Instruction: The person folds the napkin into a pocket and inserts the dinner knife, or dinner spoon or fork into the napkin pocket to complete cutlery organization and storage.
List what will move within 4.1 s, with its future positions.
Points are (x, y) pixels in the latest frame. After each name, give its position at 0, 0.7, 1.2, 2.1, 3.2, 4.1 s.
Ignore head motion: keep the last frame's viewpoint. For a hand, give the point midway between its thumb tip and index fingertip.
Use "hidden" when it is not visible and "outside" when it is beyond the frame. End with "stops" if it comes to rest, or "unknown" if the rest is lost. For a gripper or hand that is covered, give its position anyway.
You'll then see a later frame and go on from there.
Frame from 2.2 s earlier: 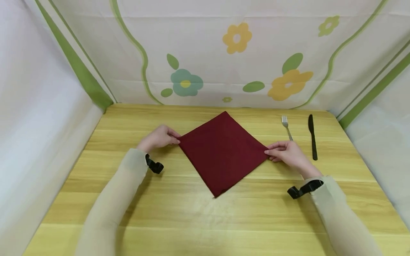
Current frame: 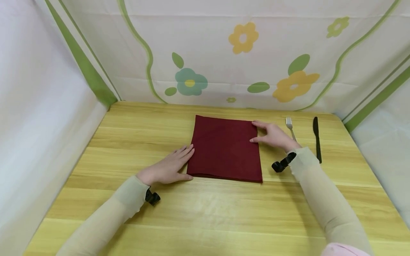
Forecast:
left hand: (193, 163) (210, 157) (240, 163) (260, 177) (258, 170) unknown
right hand: (252, 130) (256, 131) (266, 153) (266, 175) (263, 172) unknown

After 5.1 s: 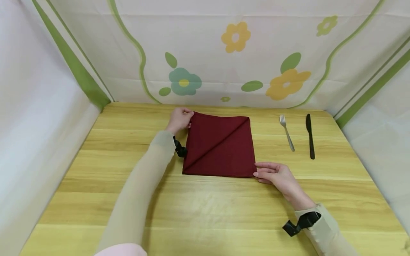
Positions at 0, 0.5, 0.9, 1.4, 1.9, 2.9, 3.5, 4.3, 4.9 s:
left hand: (193, 112) (190, 112) (184, 121) (180, 157) (184, 170) (179, 175) (183, 135) (192, 120) (191, 116)
right hand: (257, 169) (257, 170) (268, 148) (260, 117) (249, 116) (247, 119) (251, 122) (221, 147) (214, 158)

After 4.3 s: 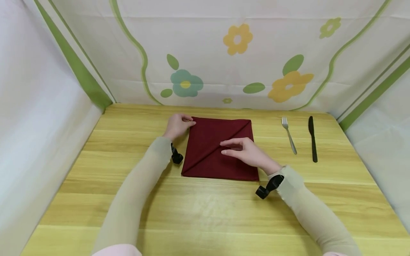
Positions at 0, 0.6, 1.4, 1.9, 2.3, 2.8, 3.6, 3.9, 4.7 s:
left hand: (193, 121) (193, 118) (188, 165) (189, 160) (187, 121) (190, 120) (192, 113) (192, 113) unknown
right hand: (222, 149) (215, 160) (247, 125) (244, 126) (209, 156) (183, 177) stops

